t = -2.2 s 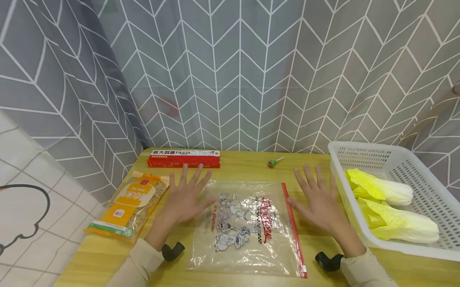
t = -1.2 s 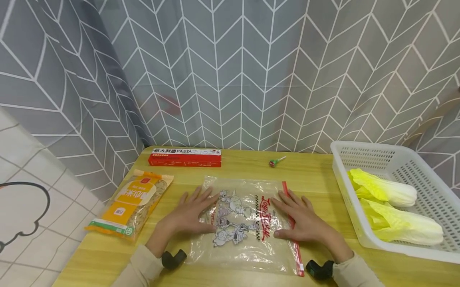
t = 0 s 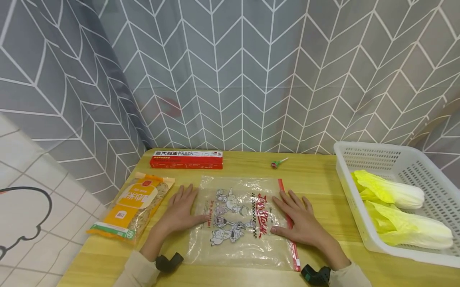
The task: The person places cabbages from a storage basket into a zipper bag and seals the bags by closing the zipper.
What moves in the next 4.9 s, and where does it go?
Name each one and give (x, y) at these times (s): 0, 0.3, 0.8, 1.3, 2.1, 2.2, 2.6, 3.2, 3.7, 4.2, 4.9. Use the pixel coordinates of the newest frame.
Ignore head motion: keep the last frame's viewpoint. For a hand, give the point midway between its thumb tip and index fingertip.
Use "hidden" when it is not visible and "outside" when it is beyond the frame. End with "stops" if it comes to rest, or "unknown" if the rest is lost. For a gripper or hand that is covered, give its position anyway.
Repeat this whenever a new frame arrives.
clear printed zipper bag with red seal: (243, 220) (243, 220) (237, 214) (229, 202) (225, 187) (222, 187) (222, 187) (227, 184) (226, 187) (225, 188) (222, 189)
left hand: (200, 202) (201, 205) (198, 195) (196, 174) (219, 190) (228, 199) (231, 211) (225, 205) (221, 198) (181, 178) (169, 174)

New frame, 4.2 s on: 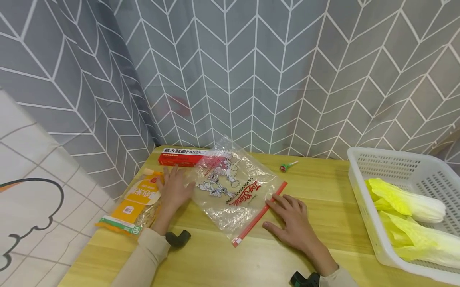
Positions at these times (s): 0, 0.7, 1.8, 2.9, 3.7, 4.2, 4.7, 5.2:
clear printed zipper bag with red seal: (231, 189) (228, 190) (214, 184) (220, 178) (225, 178) (227, 179) (227, 177) (226, 175)
left hand: (188, 177) (177, 173) (229, 217) (235, 206) (234, 197) (235, 201) (230, 205) (229, 202)
right hand: (264, 213) (260, 214) (253, 205) (255, 207) (253, 210) (256, 207) (257, 206) (262, 202)

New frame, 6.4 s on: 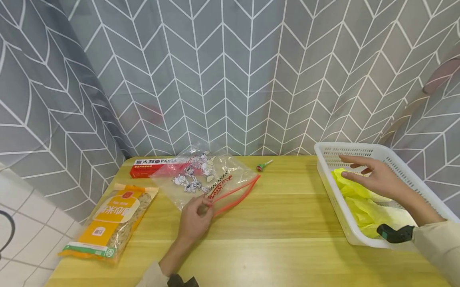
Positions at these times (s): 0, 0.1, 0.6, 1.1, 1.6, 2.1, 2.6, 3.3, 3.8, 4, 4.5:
yellow and white napa cabbage: (358, 186) (358, 186) (358, 186) (358, 186) (362, 183) (362, 183) (364, 179) (364, 166) (368, 157) (363, 154) (337, 150)
right hand: (341, 167) (347, 166) (367, 170) (372, 182) (372, 183) (371, 184) (374, 179) (379, 164) (387, 155) (382, 153) (356, 151)

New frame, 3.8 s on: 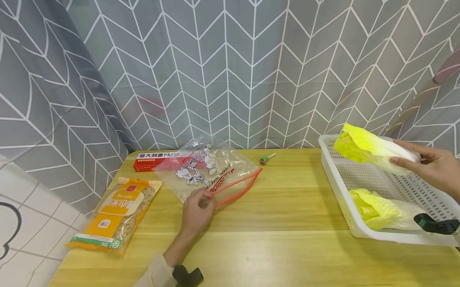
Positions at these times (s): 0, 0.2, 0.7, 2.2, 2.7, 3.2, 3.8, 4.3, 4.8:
yellow and white napa cabbage: (374, 150) (370, 147) (343, 143) (263, 159) (255, 169) (253, 178) (246, 194) (249, 193) (249, 201)
left hand: (212, 200) (212, 200) (212, 200) (210, 198) (210, 199) (211, 197) (208, 195) (206, 193) (203, 190)
right hand: (394, 148) (389, 146) (361, 144) (278, 159) (271, 169) (269, 177) (262, 188) (261, 189) (260, 198)

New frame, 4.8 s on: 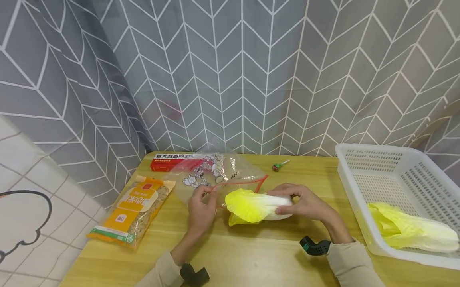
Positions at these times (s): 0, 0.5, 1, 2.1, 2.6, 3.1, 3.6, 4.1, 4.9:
yellow and white napa cabbage: (258, 206) (262, 193) (254, 190) (239, 182) (233, 183) (238, 180) (233, 182) (228, 176) (217, 179)
left hand: (214, 192) (220, 197) (221, 195) (228, 198) (230, 200) (230, 198) (228, 198) (228, 197) (226, 195)
right hand: (270, 204) (276, 189) (265, 190) (254, 192) (245, 195) (251, 192) (248, 194) (240, 189) (228, 193)

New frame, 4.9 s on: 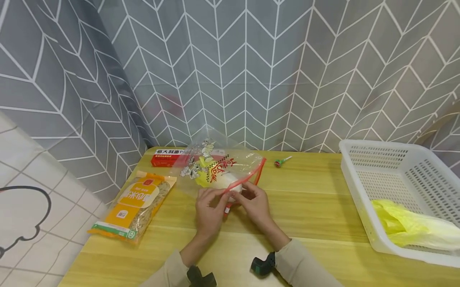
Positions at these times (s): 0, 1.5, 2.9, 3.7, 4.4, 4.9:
right hand: (230, 189) (260, 190) (327, 184) (385, 192) (408, 213) unknown

